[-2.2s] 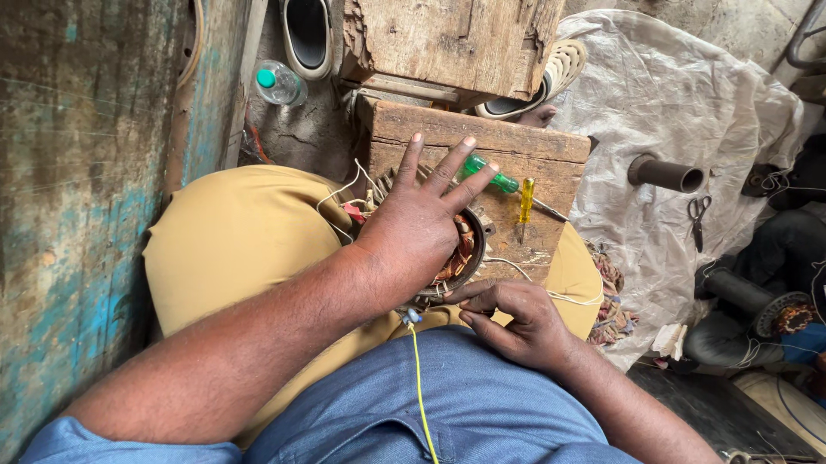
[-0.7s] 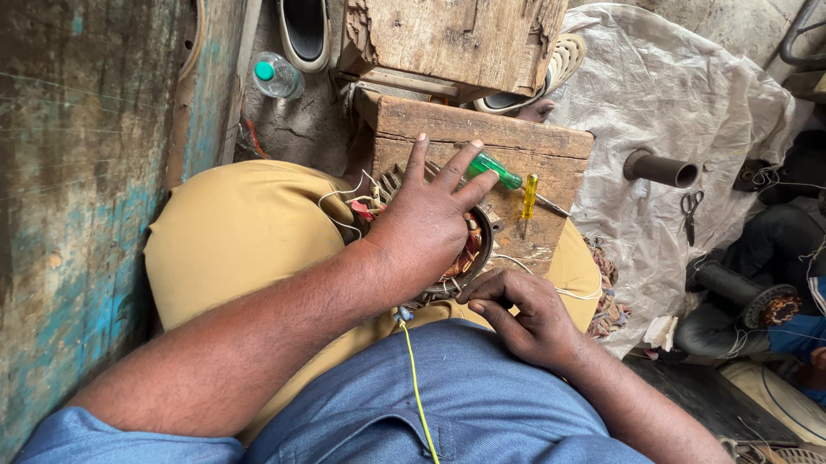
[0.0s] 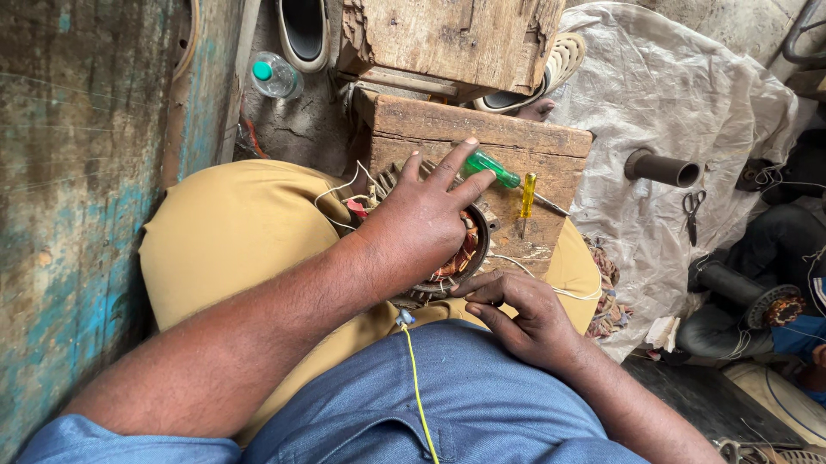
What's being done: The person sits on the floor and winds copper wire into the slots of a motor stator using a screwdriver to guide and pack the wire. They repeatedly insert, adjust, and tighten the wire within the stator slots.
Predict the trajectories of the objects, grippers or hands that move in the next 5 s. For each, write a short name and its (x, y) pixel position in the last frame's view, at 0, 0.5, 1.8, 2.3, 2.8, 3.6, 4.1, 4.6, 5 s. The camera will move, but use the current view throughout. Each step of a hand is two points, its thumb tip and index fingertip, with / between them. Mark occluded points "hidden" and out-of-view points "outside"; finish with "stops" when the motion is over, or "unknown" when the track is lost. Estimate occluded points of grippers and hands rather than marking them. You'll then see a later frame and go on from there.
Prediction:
motor stator with copper windings: (448, 247) (448, 248) (450, 252) (454, 245) (452, 251) (454, 249) (454, 248) (450, 233) (447, 226)
white binding string: (519, 264) (519, 264) (534, 281) (570, 327) (572, 345) (556, 333) stops
left hand: (449, 255)/(446, 235) (445, 252)/(445, 233) (438, 251)/(436, 240) (450, 250)/(452, 230) (460, 251)/(472, 231) (451, 246)/(458, 230) (456, 246)/(465, 234) (465, 219)/(474, 147) (444, 201)/(461, 151)
right hand: (470, 310)/(479, 303) (466, 311)/(467, 301) (473, 308)/(478, 307) (471, 279)/(467, 277) (470, 281)/(470, 281) (470, 286)/(477, 283) stops

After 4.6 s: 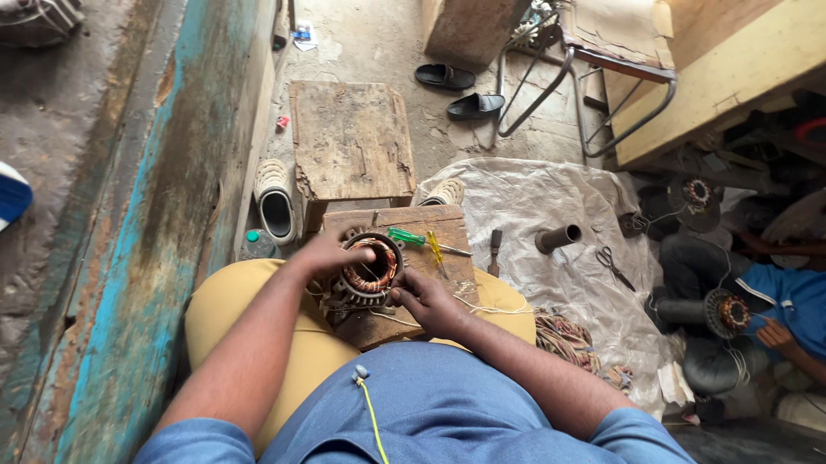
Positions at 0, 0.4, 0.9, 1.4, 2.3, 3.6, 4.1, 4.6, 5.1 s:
motor stator with copper windings: (365, 268) (362, 265) (366, 264) (362, 262) (361, 253) (354, 256) stops
yellow-handled screwdriver: (436, 250) (436, 250) (436, 250) (436, 250) (429, 230) (396, 279) stops
white binding string: (480, 307) (476, 307) (479, 304) (467, 294) (417, 301) stops
left hand: (373, 258)/(364, 220) (357, 254)/(358, 225) (356, 247)/(360, 216) (355, 255)/(362, 217) (355, 248)/(362, 215) (360, 252)/(363, 222) stops
right hand: (393, 291)/(392, 290) (390, 293)/(391, 292) (394, 292)/(395, 292) (400, 311)/(400, 304) (427, 240)/(436, 232) (381, 283)/(383, 270) (382, 284)/(385, 270) (381, 283)/(385, 268) (375, 284)/(377, 269)

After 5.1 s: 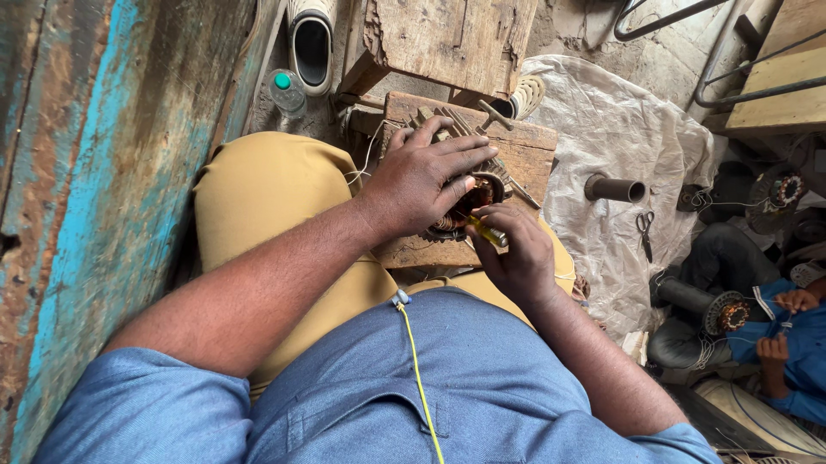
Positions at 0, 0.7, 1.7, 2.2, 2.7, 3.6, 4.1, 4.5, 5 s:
motor stator with copper windings: (462, 188) (462, 186) (461, 185) (465, 187) (464, 185) (452, 163) (449, 145) (451, 152) (462, 154)
yellow-handled screwdriver: (485, 231) (494, 219) (482, 219) (492, 218) (482, 215) (496, 191) (500, 199) stops
left hand: (471, 187)/(494, 149) (472, 188)/(494, 148) (473, 187)/(493, 150) (474, 189)/(493, 152) (476, 188)/(496, 151) (450, 124)/(465, 97) (444, 98)/(460, 78) (453, 107)/(471, 92) (461, 104)/(476, 88)
right hand: (470, 230)/(487, 218) (476, 221)/(495, 206) (468, 222)/(484, 209) (473, 220)/(490, 206) (465, 219)/(480, 206) (491, 197)/(498, 176) (486, 196)/(503, 157) (472, 208)/(511, 148) (477, 213)/(477, 189)

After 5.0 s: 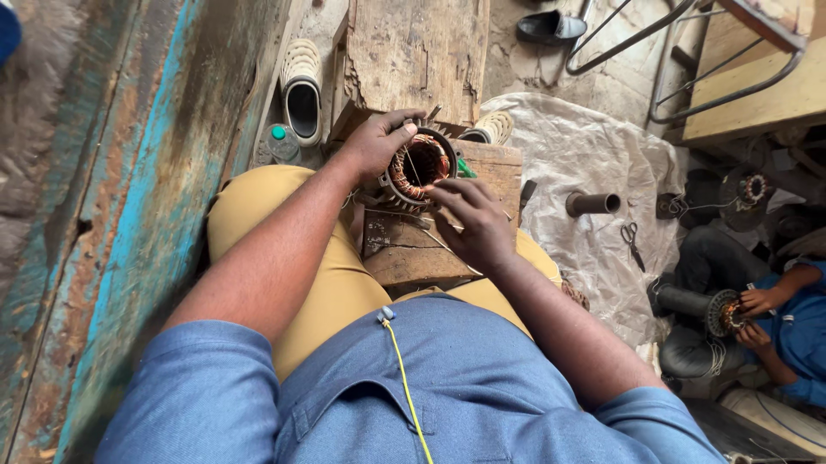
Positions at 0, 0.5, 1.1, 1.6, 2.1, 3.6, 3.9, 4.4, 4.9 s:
white binding string: (447, 249) (447, 249) (442, 248) (440, 242) (436, 235) (457, 233) (454, 236) (457, 232) (450, 226)
left hand: (412, 130)/(424, 116) (396, 127)/(397, 114) (412, 173)/(412, 165) (408, 172)/(402, 167) (411, 174)/(402, 161) (384, 91)/(359, 80) (409, 151)/(397, 146) (471, 115)/(472, 117) (336, 87)/(319, 69)
right hand: (437, 213)/(431, 191) (424, 212)/(424, 205) (429, 207)/(429, 200) (438, 204)/(437, 199) (448, 206)/(446, 206) (488, 270)/(486, 269) stops

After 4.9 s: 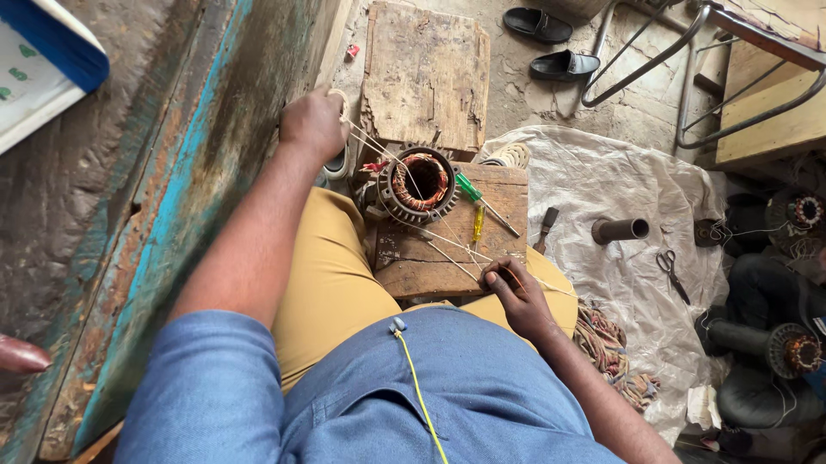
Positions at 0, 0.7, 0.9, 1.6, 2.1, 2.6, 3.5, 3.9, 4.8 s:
motor stator with copper windings: (417, 184) (417, 184) (417, 184) (417, 184) (417, 184) (423, 195) (433, 192) (436, 191) (421, 190)
white binding string: (453, 242) (454, 242) (447, 238) (432, 237) (390, 232) (369, 219) (366, 210) (367, 211) (360, 212)
left hand: (347, 124)/(333, 110) (455, 97)/(463, 67) (433, 95)/(426, 66) (384, 132)/(377, 107) (401, 153)/(391, 124) (378, 131)/(363, 104) (372, 125)/(357, 105) (374, 122)/(360, 102) (361, 111)/(343, 99)
right hand: (490, 276)/(489, 277) (495, 276)/(492, 275) (500, 274)/(497, 272) (515, 268)/(511, 258) (523, 165)/(525, 149) (397, 147)/(394, 139) (399, 153)/(394, 138) (398, 107)/(388, 113) (373, 155)/(367, 141)

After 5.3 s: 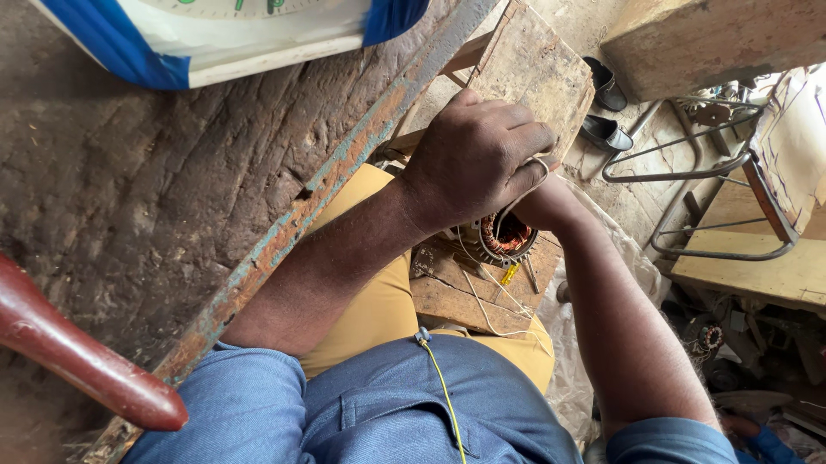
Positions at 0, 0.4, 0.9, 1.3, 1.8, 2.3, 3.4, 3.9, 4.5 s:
white binding string: (485, 271) (512, 216) (514, 213) (519, 212) (537, 237) (519, 309) (697, 386) (694, 324) (632, 275)
left hand: (553, 171)/(542, 148) (536, 156)/(535, 134) (543, 158)/(535, 137) (543, 162)/(539, 141) (546, 204)/(576, 186) (640, 304)/(666, 275) (616, 232)/(680, 208) (571, 186)/(576, 178) (587, 201)/(574, 196)
right hand: (493, 187)/(492, 175) (497, 192)/(491, 187) (477, 210)/(479, 192) (489, 173)/(496, 162) (528, 199)/(544, 174) (487, 311)/(505, 286) outside (736, 428)/(742, 427) (667, 337)/(673, 332)

